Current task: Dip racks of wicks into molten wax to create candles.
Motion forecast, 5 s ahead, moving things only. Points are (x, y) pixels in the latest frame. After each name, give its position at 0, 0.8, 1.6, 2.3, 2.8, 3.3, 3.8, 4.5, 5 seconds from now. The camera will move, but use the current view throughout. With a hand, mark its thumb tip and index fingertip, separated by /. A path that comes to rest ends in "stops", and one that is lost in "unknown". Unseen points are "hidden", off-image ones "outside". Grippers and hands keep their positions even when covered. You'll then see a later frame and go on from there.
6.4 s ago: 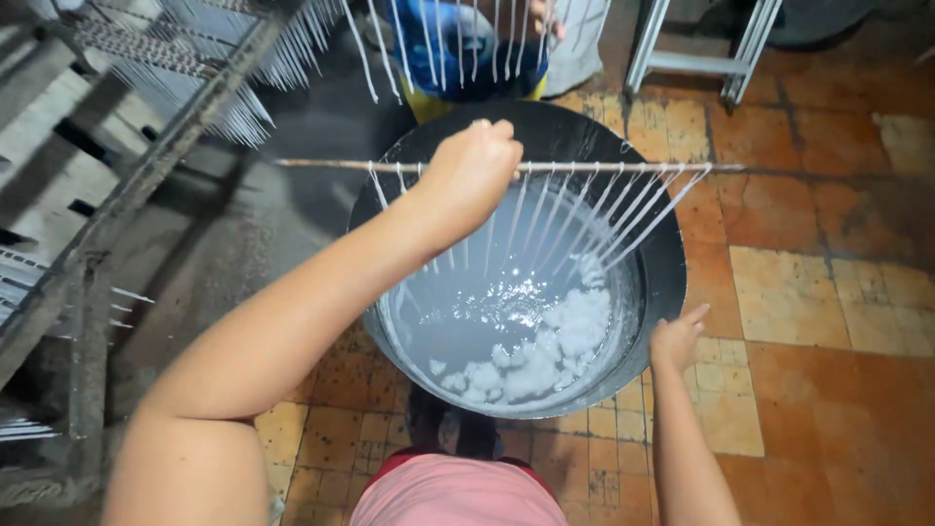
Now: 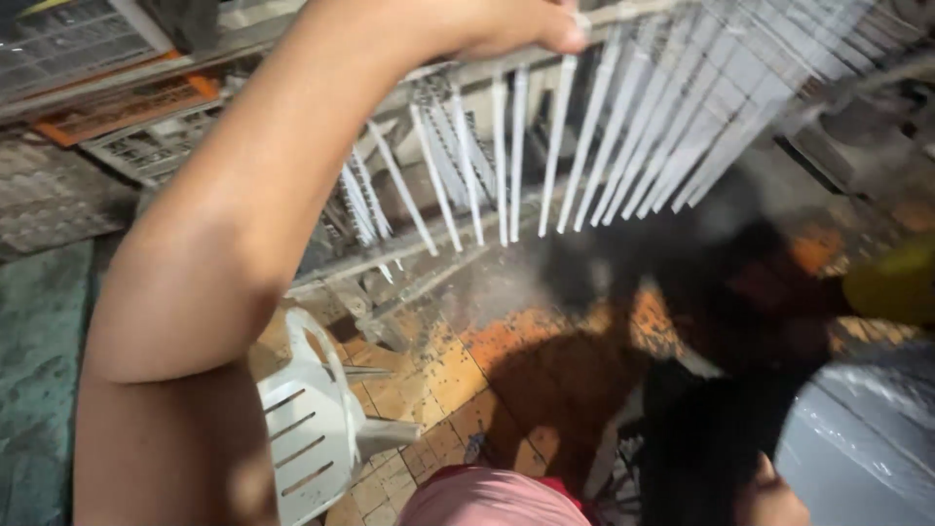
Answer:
wooden rod with hanging wicks: (584, 95) outside outside (831, 521) (814, 518) outside outside outside outside
left hand: (582, 36)/(560, 34) outside outside (807, 517)/(801, 513) (789, 513)/(786, 509) outside outside outside outside
right hand: (758, 469)/(758, 455) outside outside outside outside outside outside outside outside

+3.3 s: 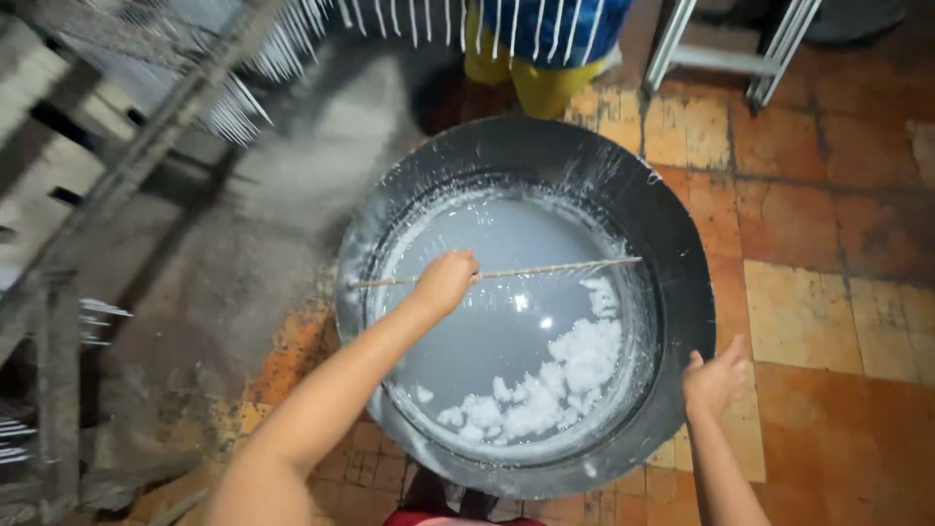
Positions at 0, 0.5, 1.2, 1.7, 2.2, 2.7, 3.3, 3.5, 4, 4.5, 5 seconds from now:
wooden rod with hanging wicks: (497, 275) (516, 317) (543, 345) (520, 283) (490, 259) (494, 302) (494, 264) (516, 253) (556, 334) (562, 378) (515, 279)
left hand: (475, 279)/(468, 280) (484, 305)/(468, 299) (499, 337)/(486, 316) (506, 285)/(498, 276) (485, 268)/(475, 269) (483, 314)/(479, 313) (487, 266)/(479, 268) (498, 248)/(483, 246) (534, 309)/(520, 304) (530, 346)/(516, 346) (497, 266)/(490, 261)
right hand: (694, 357)/(742, 338) (630, 313)/(609, 287) (665, 337)/(646, 313) (653, 309)/(675, 266) (703, 350)/(742, 346) (700, 344)/(717, 339) (698, 349)/(724, 347) (693, 344)/(730, 338) (829, 411)/(886, 392) (835, 425)/(831, 383) (684, 361)/(743, 352)

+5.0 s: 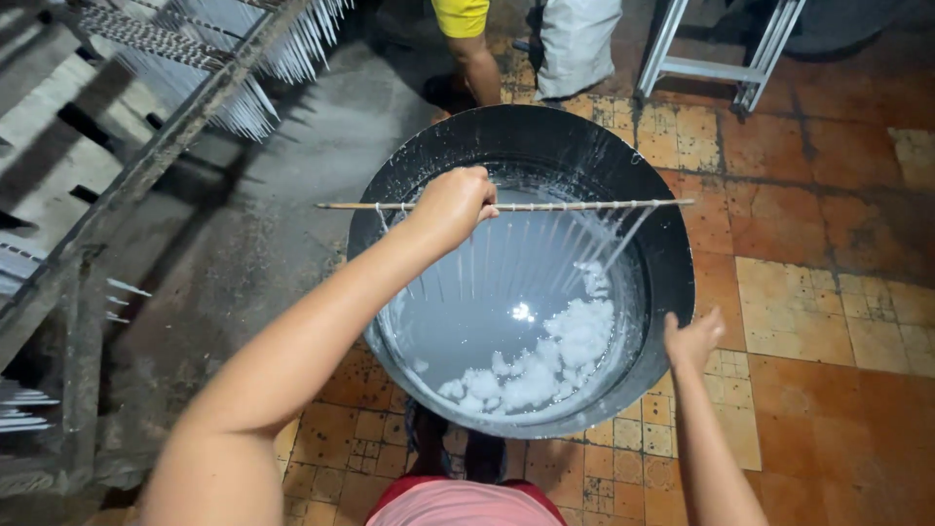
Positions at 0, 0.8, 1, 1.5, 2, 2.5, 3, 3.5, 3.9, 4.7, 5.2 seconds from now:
wooden rod with hanging wicks: (507, 224) (492, 285) (487, 281) (495, 245) (489, 271) (495, 284) (516, 266) (492, 208) (481, 265) (495, 244) (527, 205)
left hand: (491, 212)/(485, 208) (484, 296)/(479, 296) (478, 289)/(474, 293) (477, 246)/(467, 244) (468, 257)/(456, 251) (418, 268)/(416, 262) (514, 256)/(504, 244) (490, 208)/(483, 202) (485, 279)/(480, 282) (494, 245)/(485, 244) (516, 173)/(501, 169)
right hand: (666, 318)/(719, 307) (680, 318)/(702, 302) (681, 317)/(702, 301) (630, 229)/(662, 192) (572, 262)/(547, 239) (589, 268)/(565, 244) (587, 255)/(564, 235) (662, 315)/(721, 299) (676, 313)/(691, 312) (678, 319)/(695, 314) (671, 313)/(701, 304)

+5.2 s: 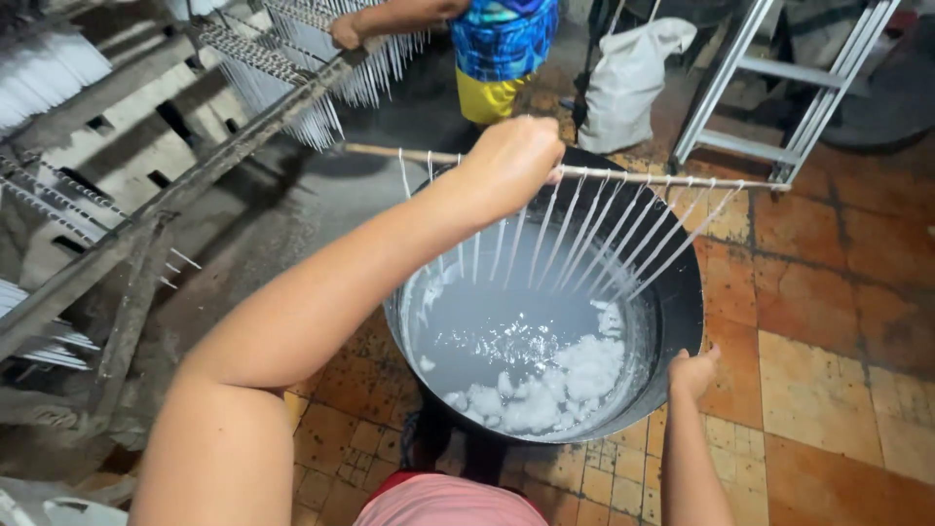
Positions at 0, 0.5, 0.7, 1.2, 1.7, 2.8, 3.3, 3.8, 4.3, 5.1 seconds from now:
wooden rod with hanging wicks: (558, 202) (552, 179) (543, 192) (518, 232) (509, 305) (554, 169) (539, 93) (537, 180) (521, 243) (529, 215)
left hand: (552, 174)/(540, 168) (556, 152)/(538, 141) (540, 168)/(530, 166) (513, 234)/(509, 237) (495, 318)/(501, 318) (557, 141)/(547, 131) (535, 36)/(530, 38) (534, 159)/(524, 154) (518, 243)/(509, 245) (525, 211)/(517, 207)
right hand: (683, 354)/(714, 348) (682, 353)/(698, 347) (683, 354)/(695, 351) (688, 359)/(698, 361) (683, 346)/(693, 345) (682, 352)/(690, 349) (685, 351)/(689, 349) (683, 359)/(695, 354) stops

